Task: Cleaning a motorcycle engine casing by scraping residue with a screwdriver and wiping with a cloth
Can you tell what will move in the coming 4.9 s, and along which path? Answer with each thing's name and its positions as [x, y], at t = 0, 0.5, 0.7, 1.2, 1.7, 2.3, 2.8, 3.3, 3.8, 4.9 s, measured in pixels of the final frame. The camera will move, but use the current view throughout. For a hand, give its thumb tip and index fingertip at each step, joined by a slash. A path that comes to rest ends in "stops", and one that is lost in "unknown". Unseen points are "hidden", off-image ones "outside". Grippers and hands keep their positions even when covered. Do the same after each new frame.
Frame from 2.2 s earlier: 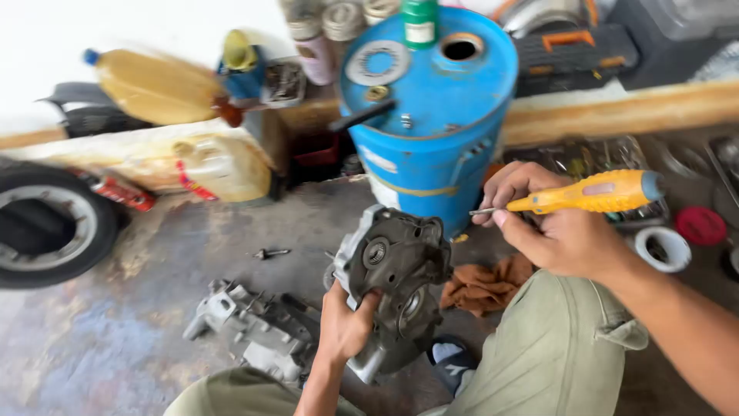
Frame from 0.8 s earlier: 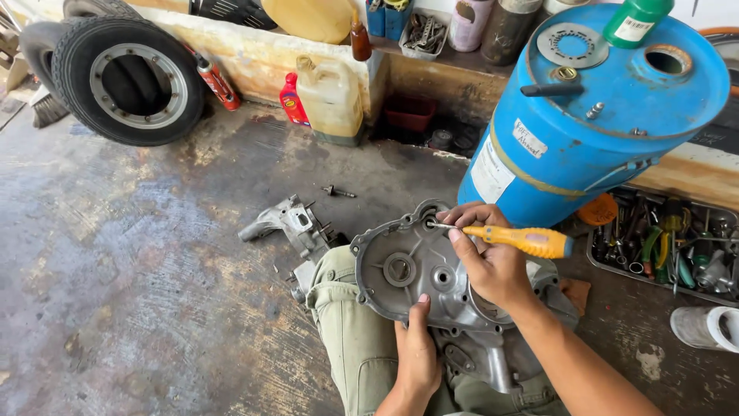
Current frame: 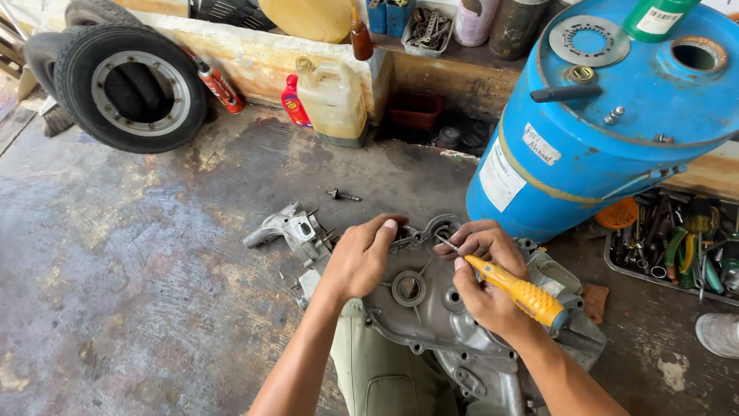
grey metal engine casing half: [476, 318] [465, 303] [462, 304] [460, 304] [465, 303] [466, 305] [463, 307] [462, 307] [468, 307] [471, 307]
yellow-handled screwdriver: [508, 285] [479, 261] [471, 256] [461, 260] [465, 257] [493, 286] [461, 281] [507, 292] [511, 260] [483, 251]
left hand: [389, 225]/[407, 218] [392, 227]/[411, 225] [387, 228]/[407, 222] [385, 230]/[405, 223] [387, 229]/[408, 223] [389, 258]/[397, 218] [386, 258]/[394, 216] [385, 257]/[393, 216] [378, 235]/[399, 215] [375, 251]/[383, 239]
right hand: [459, 254]/[465, 259] [428, 244]/[435, 244] [424, 244]/[433, 244] [427, 246]/[430, 243] [434, 248]/[436, 247] [439, 278]/[446, 260] [426, 276]/[426, 257] [451, 267]/[467, 252] [460, 255]/[472, 238] [442, 249]/[449, 240]

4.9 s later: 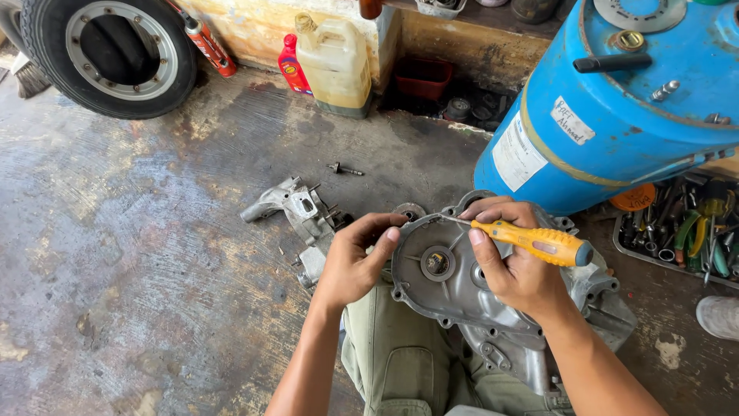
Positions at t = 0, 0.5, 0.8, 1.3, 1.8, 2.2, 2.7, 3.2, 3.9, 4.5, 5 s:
yellow-handled screwdriver: [522, 238] [526, 245] [527, 265] [546, 257] [549, 270] [538, 357] [507, 396] [518, 393] [508, 397] [514, 397] [515, 398]
left hand: [397, 235]/[404, 221] [405, 231]/[405, 230] [408, 222]/[405, 222] [395, 231]/[400, 212] [444, 328]/[434, 277] [446, 322]/[433, 275] [445, 317]/[425, 292] stops
right hand: [475, 235]/[483, 225] [474, 243]/[483, 232] [475, 260]/[485, 251] [497, 255]/[504, 247] [502, 273]/[507, 263] [484, 342]/[495, 328] [466, 359]/[467, 341] [476, 356]/[479, 346] [470, 365]/[471, 345] [476, 357]/[477, 347] [476, 358]/[477, 348]

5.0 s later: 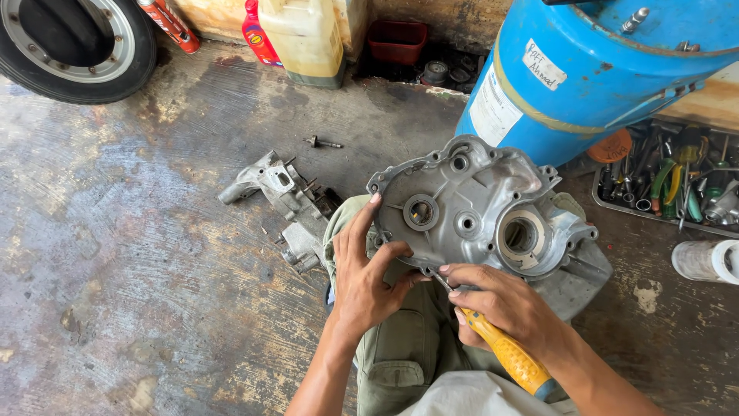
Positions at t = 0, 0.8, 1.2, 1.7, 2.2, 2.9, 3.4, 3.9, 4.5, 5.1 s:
yellow-handled screwdriver: [498, 342] [484, 344] [494, 343] [496, 346] [504, 336] [503, 340] [502, 342] [498, 344] [515, 314] [493, 280]
right hand: [459, 310]/[458, 297] [445, 305]/[458, 300] [456, 314]/[460, 304] [455, 306]/[467, 303] [461, 303]/[472, 299] [463, 307]/[469, 302] [461, 312]/[467, 303] [459, 307]/[465, 303] [468, 297]/[475, 284] [453, 277]/[455, 268]

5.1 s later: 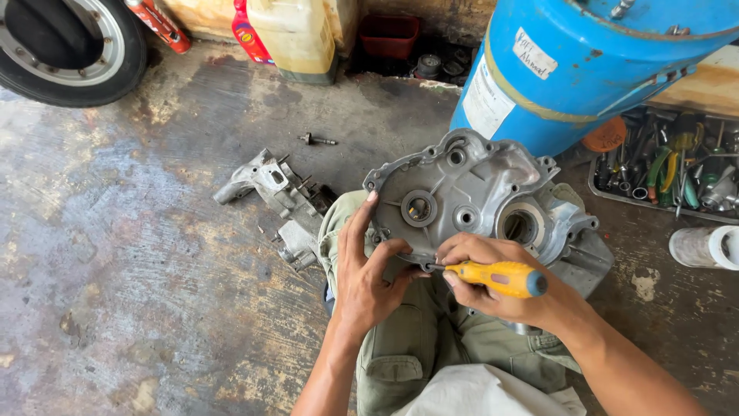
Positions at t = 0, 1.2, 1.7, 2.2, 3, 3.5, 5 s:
grey metal engine casing half: [488, 231] [517, 226] [501, 217] [497, 220] [495, 209] [495, 204] [486, 207]
yellow-handled screwdriver: [487, 275] [573, 232] [553, 246] [573, 225] [613, 212] [603, 256] [597, 275]
left hand: [431, 266]/[407, 248] [450, 251]/[429, 235] [429, 256]/[421, 235] [420, 252]/[413, 232] [430, 218]/[393, 171] [425, 210]/[405, 169] [415, 211]/[384, 174]
right hand: [447, 273]/[449, 264] [518, 236]/[505, 230] [496, 245]/[496, 231] [513, 224]/[514, 210] [566, 207]/[552, 202] [540, 244]/[552, 236] [530, 251]/[546, 260]

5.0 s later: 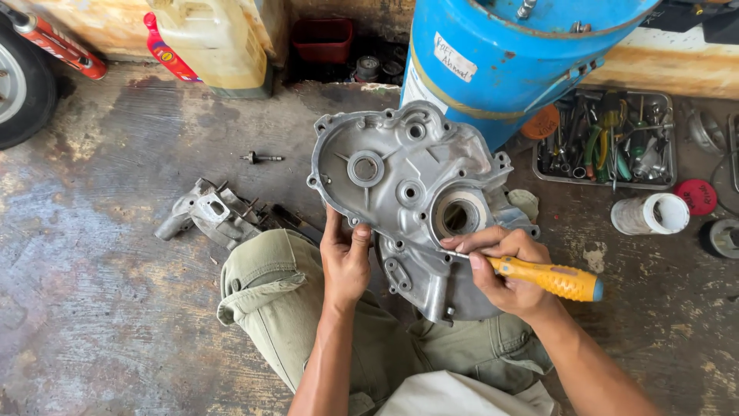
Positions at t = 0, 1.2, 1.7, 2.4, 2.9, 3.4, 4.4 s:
yellow-handled screwdriver: [531, 273] [475, 300] [476, 296] [481, 301] [481, 300] [495, 284] [509, 232]
right hand: [470, 256]/[486, 263] [437, 264]/[441, 263] [436, 260]/[438, 263] [443, 267]/[447, 264] [440, 266]/[446, 262] [442, 262]/[455, 251] [454, 227]/[464, 213]

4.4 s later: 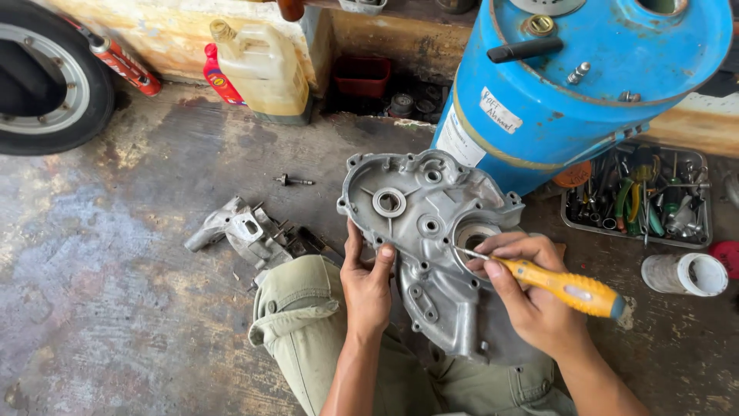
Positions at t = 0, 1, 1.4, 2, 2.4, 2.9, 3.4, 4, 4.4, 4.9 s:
grey metal engine casing half: [450, 246] [449, 253] [450, 254] [449, 253] [449, 253] [450, 253] [452, 257] [461, 243] [455, 191] [409, 221]
yellow-handled screwdriver: [548, 282] [505, 334] [501, 337] [498, 334] [500, 331] [503, 330] [502, 288] [458, 241] [510, 183] [460, 182]
left hand: [391, 247]/[356, 217] [392, 252]/[358, 232] [390, 251]/[361, 234] [388, 249]/[358, 234] [389, 245]/[358, 235] [391, 245]/[358, 235] [390, 241]/[359, 233] [409, 232]/[358, 204] [330, 174]/[306, 133] [307, 178]/[319, 154]
right hand: [490, 270]/[501, 257] [451, 327]/[445, 318] [452, 327]/[446, 321] [448, 324]/[444, 318] [446, 321]/[446, 314] [446, 319]/[452, 313] [457, 260]/[448, 238] [432, 234]/[437, 220] [460, 173]/[463, 174] [418, 181]/[416, 185]

